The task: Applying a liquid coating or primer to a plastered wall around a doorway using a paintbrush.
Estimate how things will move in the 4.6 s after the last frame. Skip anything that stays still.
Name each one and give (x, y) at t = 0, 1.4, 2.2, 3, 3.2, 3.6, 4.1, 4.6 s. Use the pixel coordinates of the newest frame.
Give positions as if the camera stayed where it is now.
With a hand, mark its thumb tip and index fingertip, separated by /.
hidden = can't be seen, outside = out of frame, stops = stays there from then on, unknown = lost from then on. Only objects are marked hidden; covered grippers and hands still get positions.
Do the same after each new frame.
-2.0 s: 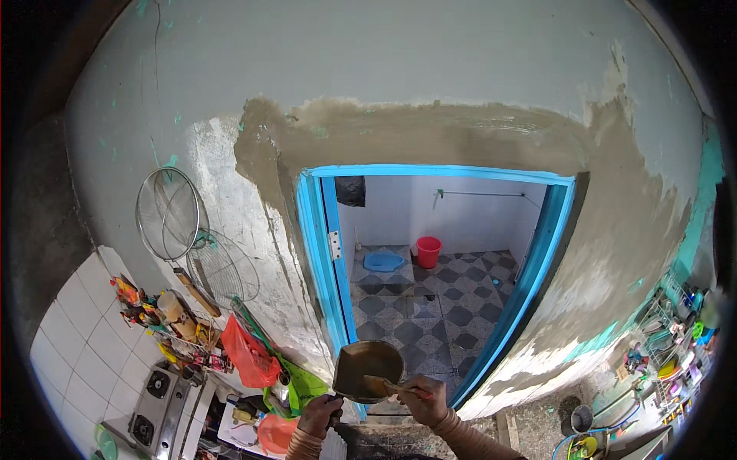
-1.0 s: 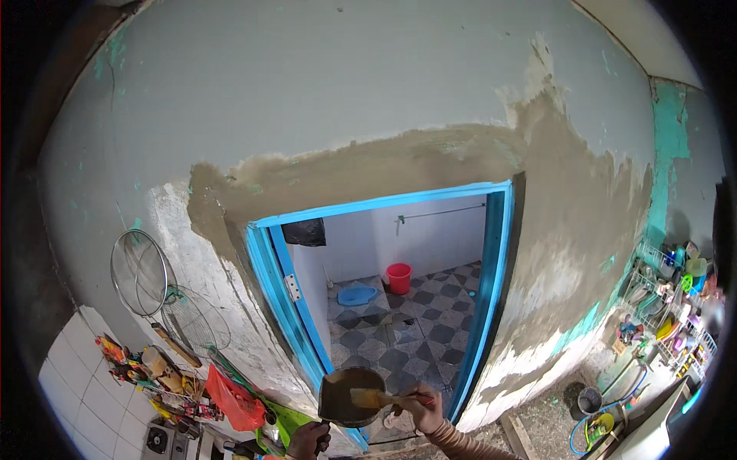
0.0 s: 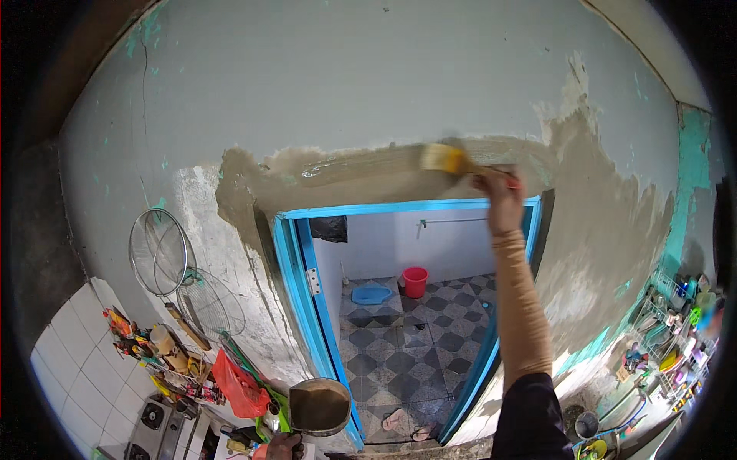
yellow paintbrush with red-tipped handle: (465, 166) (433, 187) (550, 188) (543, 179) (569, 230) (491, 366) (549, 384) (548, 362)
dark handled dipper pot: (319, 407) (333, 404) (335, 403) (379, 395) (406, 387) (469, 381) (509, 387) (492, 378)
left hand: (297, 435)/(296, 445) (306, 432)/(307, 438) (304, 430)/(308, 434) (342, 418)/(340, 424) (370, 408)/(364, 416) (431, 396)/(425, 402) (470, 394)/(468, 397) (453, 382)/(451, 388)
right hand: (494, 174)/(487, 172) (453, 210)/(451, 203) (568, 200)/(566, 197) (560, 189)/(560, 190) (587, 242)/(585, 242) (496, 371)/(497, 369) (558, 388)/(559, 388) (567, 368)/(567, 364)

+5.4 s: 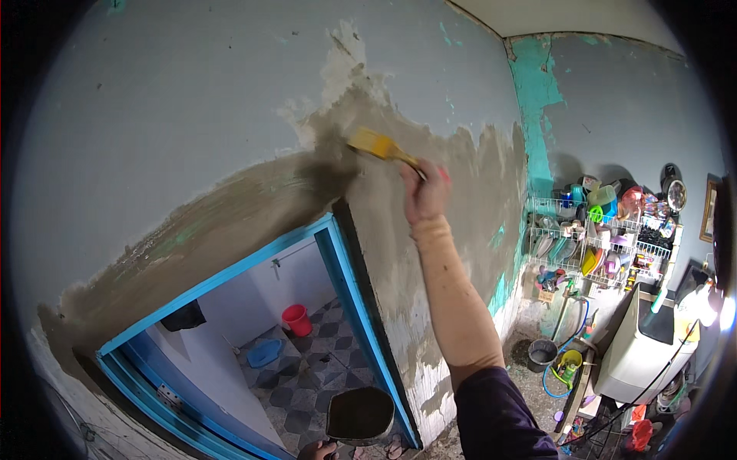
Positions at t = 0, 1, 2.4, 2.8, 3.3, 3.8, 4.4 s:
yellow paintbrush with red-tipped handle: (391, 151) (412, 121) (370, 132) (357, 139) (396, 150) (430, 161) (387, 175)
dark handled dipper pot: (360, 415) (348, 417) (337, 418) (332, 425) (331, 435) (340, 437) (354, 433)
left hand: (333, 442)/(334, 453) (326, 445)/(327, 455) (316, 449)/(317, 455) (311, 458)/outside outside outside outside
right hand: (421, 161)/(426, 163) (441, 132)/(443, 132) (401, 143)/(405, 144) (400, 146)/(396, 144) (419, 156)/(418, 155) (448, 170)/(445, 169) (416, 181)/(418, 180)

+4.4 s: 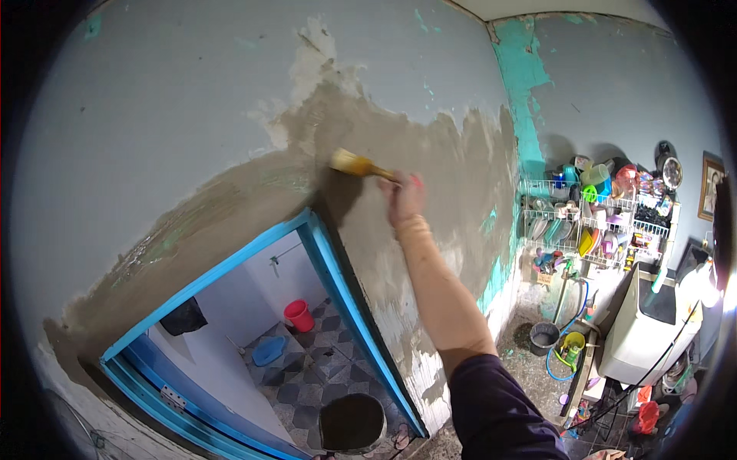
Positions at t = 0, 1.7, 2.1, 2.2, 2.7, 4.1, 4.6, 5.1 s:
yellow paintbrush with red-tipped handle: (368, 168) (357, 110) (407, 272) (387, 362) hidden (449, 445) (448, 448) (440, 443)
dark handled dipper pot: (351, 423) (352, 416) (361, 411) (371, 413) (410, 419) (423, 433) (421, 430) (414, 428)
left hand: (328, 459)/outside (330, 449)/(332, 456) (341, 445)/(340, 452) (350, 444)/(348, 453) (384, 449)/(385, 458) outside outside (389, 459)/outside
right hand: (397, 172)/(399, 172) (390, 119)/(388, 117) (431, 272)/(430, 285) (409, 345)/(407, 347) (414, 425)/(414, 421) (458, 451)/(463, 449) (457, 452)/(462, 450) (453, 445)/(454, 444)

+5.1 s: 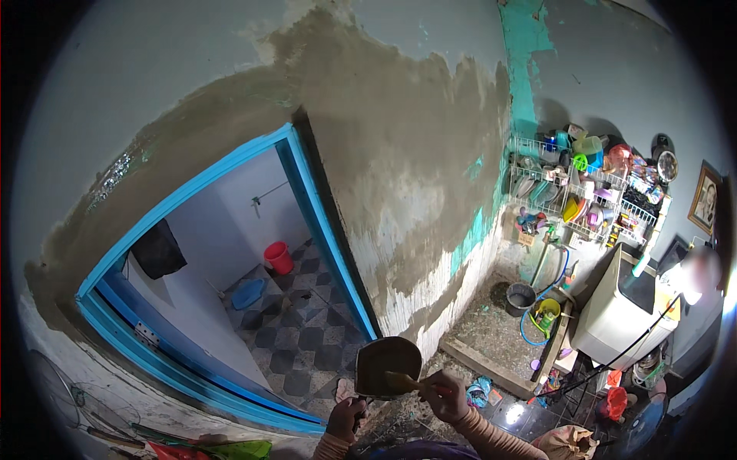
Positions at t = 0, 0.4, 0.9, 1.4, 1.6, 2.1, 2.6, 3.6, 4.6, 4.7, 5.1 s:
yellow paintbrush with red-tipped handle: (413, 385) (405, 384) (395, 379) (319, 233) (275, 153) (309, 122) (241, 153) (309, 120) (273, 137) (228, 162) (187, 181)
dark handled dipper pot: (387, 368) (381, 368) (366, 369) (314, 390) (294, 398) (276, 403) (289, 396) (292, 403) (282, 405) (278, 405) (273, 408)
left hand: (361, 401)/(361, 404) (358, 400)/(358, 402) (346, 400)/(348, 405) (306, 428)/(308, 438) (286, 436)/(290, 448) (270, 439)/(275, 445) (279, 432)/(284, 441) (284, 439)/(289, 448) (275, 441)/(281, 451) (273, 441)/(279, 450) (266, 443)/(271, 453)
right hand: (427, 389)/(428, 388) (419, 389)/(419, 386) (411, 389)/(411, 383) (356, 242)/(355, 238) (313, 163)/(316, 159) (311, 149)/(315, 144) (264, 165)/(265, 166) (313, 145)/(313, 140) (267, 168)/(267, 168) (221, 196)/(223, 192) (215, 192)/(212, 194)

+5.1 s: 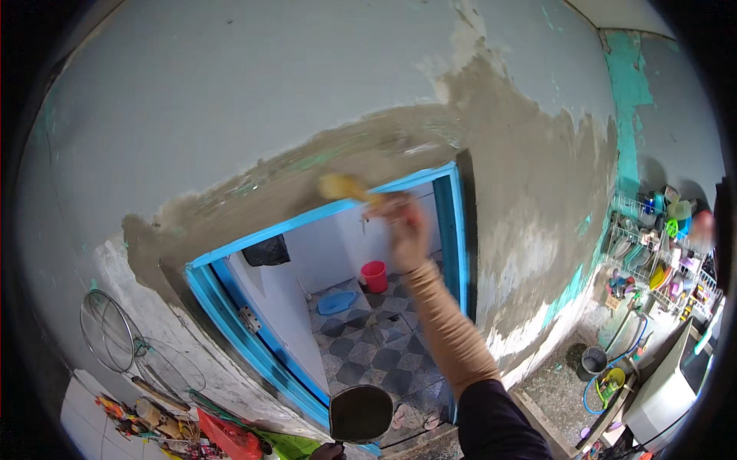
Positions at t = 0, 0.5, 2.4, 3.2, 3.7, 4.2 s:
yellow paintbrush with red-tipped handle: (362, 194) (288, 214) (281, 234) (183, 275) (296, 212) (242, 242)
dark handled dipper pot: (360, 414) (348, 414) (343, 421) (330, 430) stops
left hand: (339, 444)/(339, 454) (328, 442)/(328, 451) (325, 449)/(326, 459) (315, 456)/outside (320, 459)/outside outside
right hand: (391, 211)/(385, 213) (285, 247)/(280, 243) (277, 276)/(281, 269) (206, 302)/(207, 299) (291, 242)/(291, 237) (266, 251)/(267, 250)

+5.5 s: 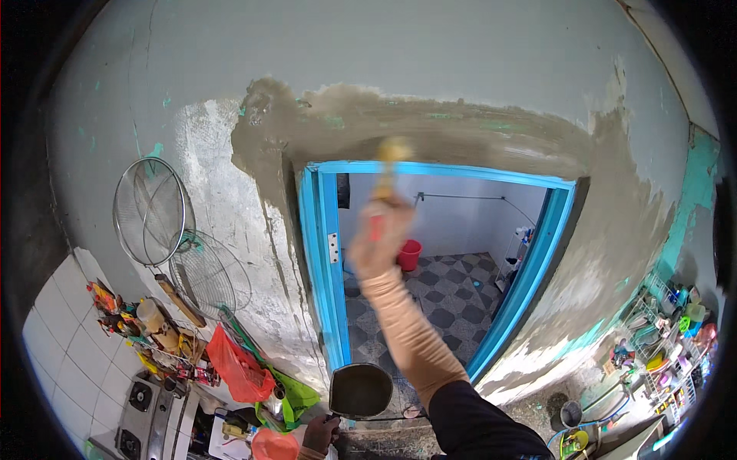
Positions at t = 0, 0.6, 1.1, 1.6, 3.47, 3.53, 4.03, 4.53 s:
yellow paintbrush with red-tipped handle: (387, 176) (512, 186) (391, 165) (405, 171) (407, 173) (357, 177) (512, 157) (469, 183)
dark handled dipper pot: (360, 390) (354, 391) (354, 391) (360, 389) (382, 390) (384, 391) (372, 395) (375, 396)
left hand: (337, 420)/(338, 423) (330, 421)/(331, 423) (330, 420)/(331, 424) (336, 416)/(337, 420) (355, 413)/(354, 418) (356, 414)/(355, 419) (346, 418)/(343, 427) (347, 418)/(343, 424)
right hand: (372, 210)/(373, 206) (496, 209)/(500, 207) (411, 199)/(409, 191) (377, 205)/(382, 201) (398, 209)/(401, 200) (355, 218)/(355, 208) (530, 178)/(530, 179) (464, 212)/(466, 207)

